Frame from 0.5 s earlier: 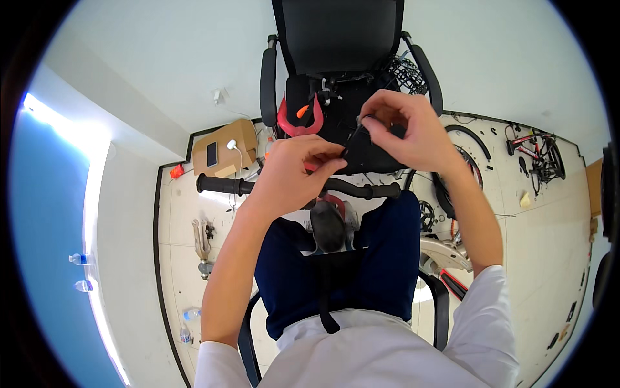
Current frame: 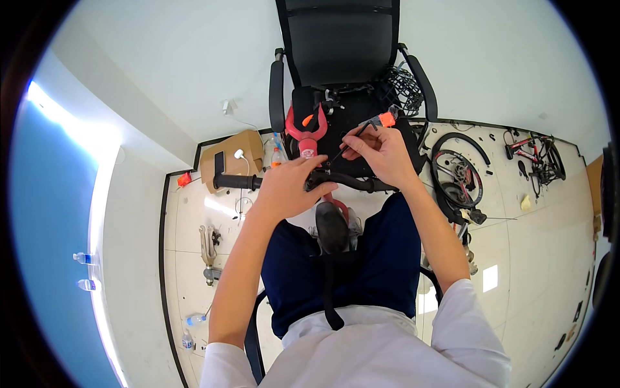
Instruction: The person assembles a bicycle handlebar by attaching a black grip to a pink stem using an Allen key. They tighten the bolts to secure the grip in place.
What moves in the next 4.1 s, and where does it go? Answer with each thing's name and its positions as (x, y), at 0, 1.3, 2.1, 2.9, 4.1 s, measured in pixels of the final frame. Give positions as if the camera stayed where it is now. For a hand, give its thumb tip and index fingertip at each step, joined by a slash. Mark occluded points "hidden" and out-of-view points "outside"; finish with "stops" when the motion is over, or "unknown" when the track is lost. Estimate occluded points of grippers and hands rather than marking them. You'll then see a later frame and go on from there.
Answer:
black Allen key: (346, 147) (336, 133) (332, 145) (344, 148) (319, 150)
left hand: (334, 182)/(320, 158) (330, 157)/(330, 151) (332, 162)/(330, 155) (326, 167)/(331, 162) (316, 184)/(312, 167)
right hand: (348, 139)/(346, 141) (326, 142)/(329, 142) (333, 145)/(334, 140) (347, 150)/(351, 145) (316, 144)/(324, 145)

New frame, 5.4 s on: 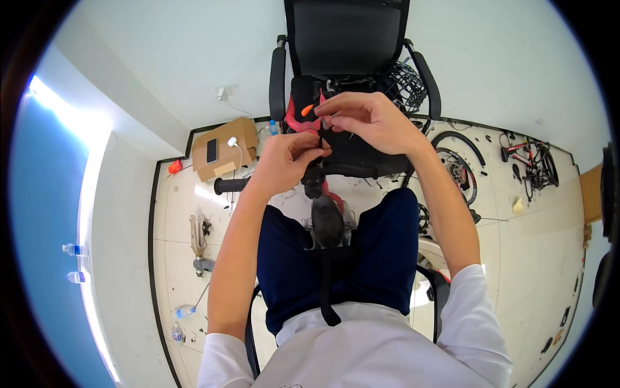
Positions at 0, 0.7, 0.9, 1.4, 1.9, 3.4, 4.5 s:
left hand: (319, 152)/(324, 147) (321, 152)/(323, 147) (323, 147)/(322, 140) (325, 151)/(332, 144) (325, 146)/(324, 141) (303, 155)/(316, 151) (315, 151)/(317, 142)
right hand: (335, 121)/(318, 111) (324, 117)/(313, 114) (324, 116)/(320, 112) (326, 118)/(316, 112) (338, 120)/(324, 117) (320, 117)/(326, 114) (316, 126)/(321, 121)

